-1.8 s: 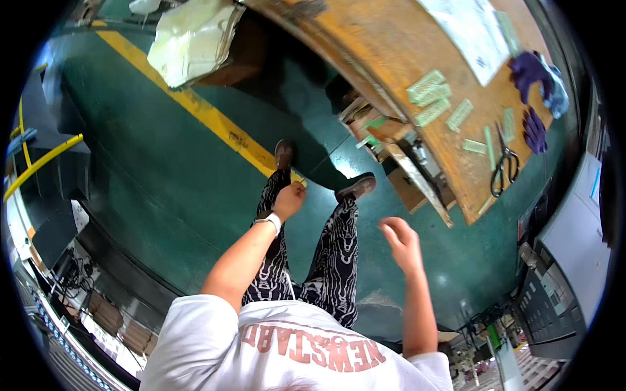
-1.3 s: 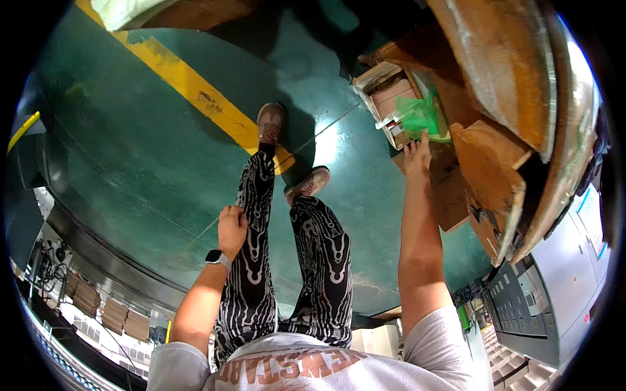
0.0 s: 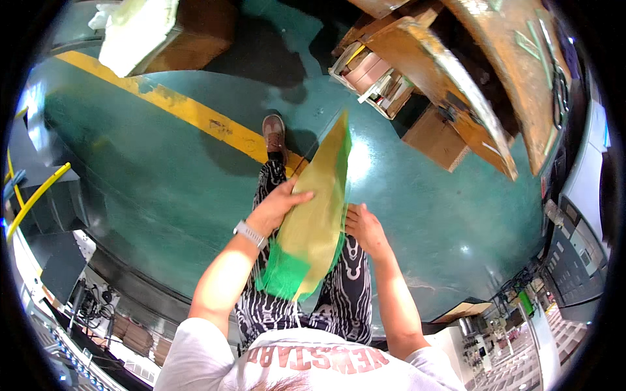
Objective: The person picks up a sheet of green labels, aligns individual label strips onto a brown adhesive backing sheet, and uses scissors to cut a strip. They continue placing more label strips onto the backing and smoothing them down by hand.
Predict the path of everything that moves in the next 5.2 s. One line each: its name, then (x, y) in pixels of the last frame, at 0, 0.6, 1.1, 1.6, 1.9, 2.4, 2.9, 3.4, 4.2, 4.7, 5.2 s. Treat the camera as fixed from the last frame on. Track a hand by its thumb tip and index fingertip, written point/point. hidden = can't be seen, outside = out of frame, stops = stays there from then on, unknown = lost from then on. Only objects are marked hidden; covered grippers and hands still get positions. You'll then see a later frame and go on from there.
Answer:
brown backing sheet with green film: (315, 210) (279, 278) hidden hidden hidden hidden hidden hidden hidden hidden hidden
green label strip: outside outside outside outside outside outside outside outside (465, 6) outside outside
left hand: (313, 194)/(315, 180) (232, 281)/(249, 184) unknown
right hand: (359, 205)/(340, 207) (347, 316)/(320, 214) unknown

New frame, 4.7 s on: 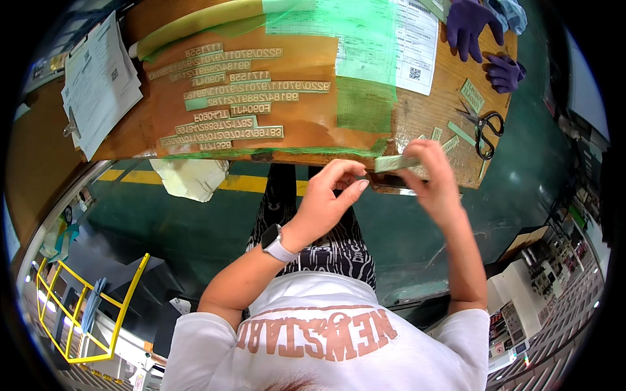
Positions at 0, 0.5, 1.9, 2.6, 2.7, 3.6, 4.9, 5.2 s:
green label strip: (396, 162) (356, 151) (350, 138) (350, 138) (350, 138) hidden hidden hidden
green label strip: (411, 155) (411, 155) (411, 155) (417, 159) (416, 160) (299, 152) (298, 137) (299, 135)
left hand: (362, 185)/(362, 171) (339, 145)/(337, 145) (333, 138)/(330, 135) (349, 173)/(352, 148) (356, 178)/(358, 150) (324, 161)/(322, 160) (295, 138)/(284, 138) (292, 136)/(284, 134)
right hand: (403, 170)/(409, 153) (375, 152)/(375, 148) (367, 137)/(372, 139) (408, 151)/(422, 153) (409, 151)/(421, 155) (339, 146)/(340, 126) (333, 139)/(337, 140) (331, 137)/(336, 140)

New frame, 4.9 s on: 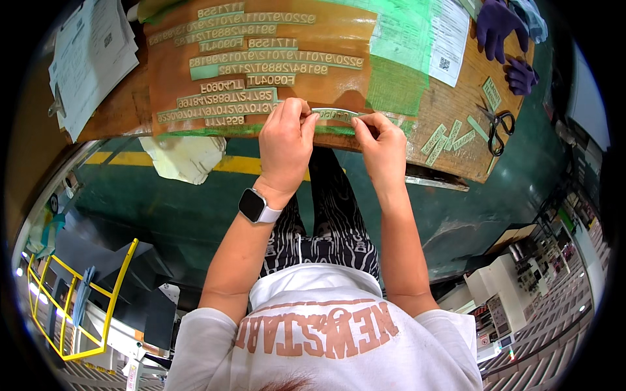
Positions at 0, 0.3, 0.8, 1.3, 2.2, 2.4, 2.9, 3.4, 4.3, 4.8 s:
green label strip: (436, 151) (436, 151) (436, 151) (436, 151) (437, 147) (454, 169) (328, 113) (341, 97) stops
left hand: (315, 117)/(304, 116) (312, 114)/(304, 111) (312, 120)/(301, 119) (349, 163)/(351, 124) (361, 215)/(371, 202) (359, 197)/(368, 183) (310, 111)/(309, 109) (319, 100)/(314, 100) stops
right hand: (355, 121)/(358, 123) (353, 119)/(357, 123) (352, 118)/(356, 123) (397, 120)/(397, 126) (432, 154)/(442, 158) (446, 155)/(454, 152) (351, 120)/(351, 115) (366, 97)/(369, 95) (367, 102)/(371, 100) (366, 101)/(372, 101)

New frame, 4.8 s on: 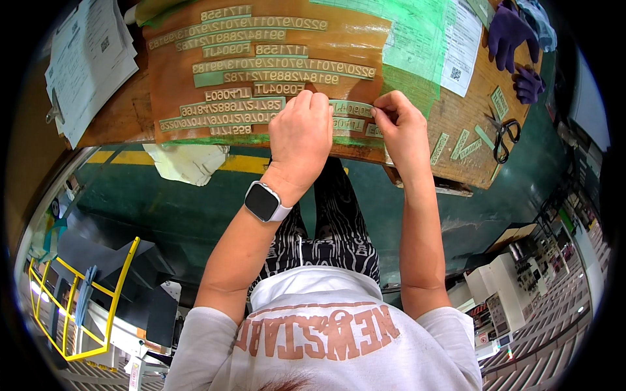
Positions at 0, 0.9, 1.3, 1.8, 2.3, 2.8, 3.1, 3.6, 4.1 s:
black-handled scissors: (500, 130) (500, 130) (500, 130) (500, 130) (500, 130) (500, 130) (500, 130) (491, 126) (461, 212)
green label strip: (439, 148) (435, 144) (413, 131) (350, 95) (350, 95) (366, 108) (412, 138) (444, 148) (463, 166)
left hand: (329, 109)/(321, 113) (356, 152)/(362, 124) (363, 159)/(366, 147) (320, 117)/(320, 111) (318, 113)/(318, 107) (356, 126)/(358, 116) (398, 142)/(397, 135) (434, 147)/(431, 141) (455, 162)/(451, 158)
right hand: (375, 110)/(381, 109) (426, 159)/(437, 159) (421, 152)/(428, 144) (370, 97)/(369, 90) (369, 97)/(374, 93) (380, 129)/(383, 123) (497, 148)/(507, 135) (498, 151)/(506, 141) (442, 215)/(463, 199)

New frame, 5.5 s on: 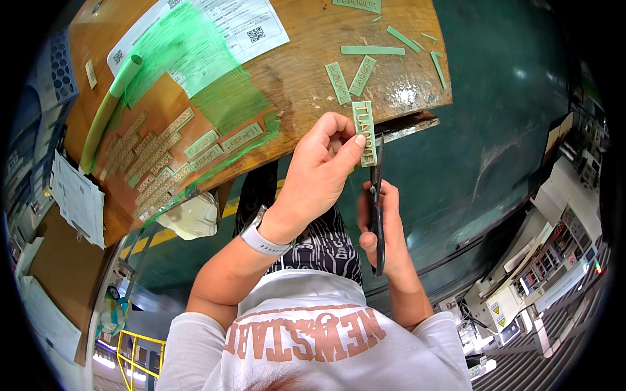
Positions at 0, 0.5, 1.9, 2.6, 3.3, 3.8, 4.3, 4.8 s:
black-handled scissors: (377, 195) (373, 191) (366, 189) (366, 185) (370, 183) (374, 180) (375, 181) (381, 180)
left hand: (362, 139)/(360, 137) (357, 136)/(355, 135) (354, 134)/(349, 137) (353, 134)/(348, 136) (361, 137)/(357, 136) (361, 127)/(359, 131) (365, 121)/(355, 131) (370, 119)/(360, 130)
right hand: (360, 243)/(368, 182) (358, 243)/(368, 178) (351, 217)/(359, 195) (348, 212)/(360, 194) (358, 208)/(364, 190) (355, 205)/(365, 189) stops

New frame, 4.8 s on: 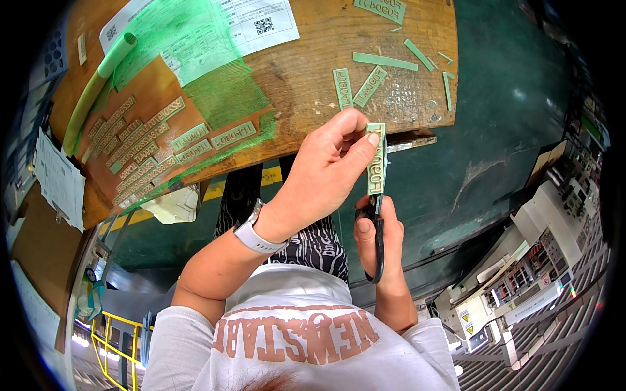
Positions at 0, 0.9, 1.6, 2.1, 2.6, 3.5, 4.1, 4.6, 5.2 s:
black-handled scissors: (378, 203) (397, 215) (443, 157) (458, 143) (412, 88) (387, 79) stops
green label strip: (376, 158) (402, 180) (458, 129) (409, 127) (287, 125) (193, 130) (199, 124) stops
left hand: (376, 139)/(363, 148) (406, 164)/(401, 169) (467, 111)/(461, 118) (421, 110)/(419, 110) (287, 140)/(288, 125) (176, 143)/(181, 136) (178, 138)/(181, 139) (179, 134)/(178, 138) (181, 133)/(179, 136)
right hand: (351, 218)/(361, 203) (372, 226)/(377, 209) (433, 158)/(421, 162) (452, 134)/(442, 125) (398, 103)/(418, 77) (210, 119)/(215, 118) (219, 108)/(226, 108) stops

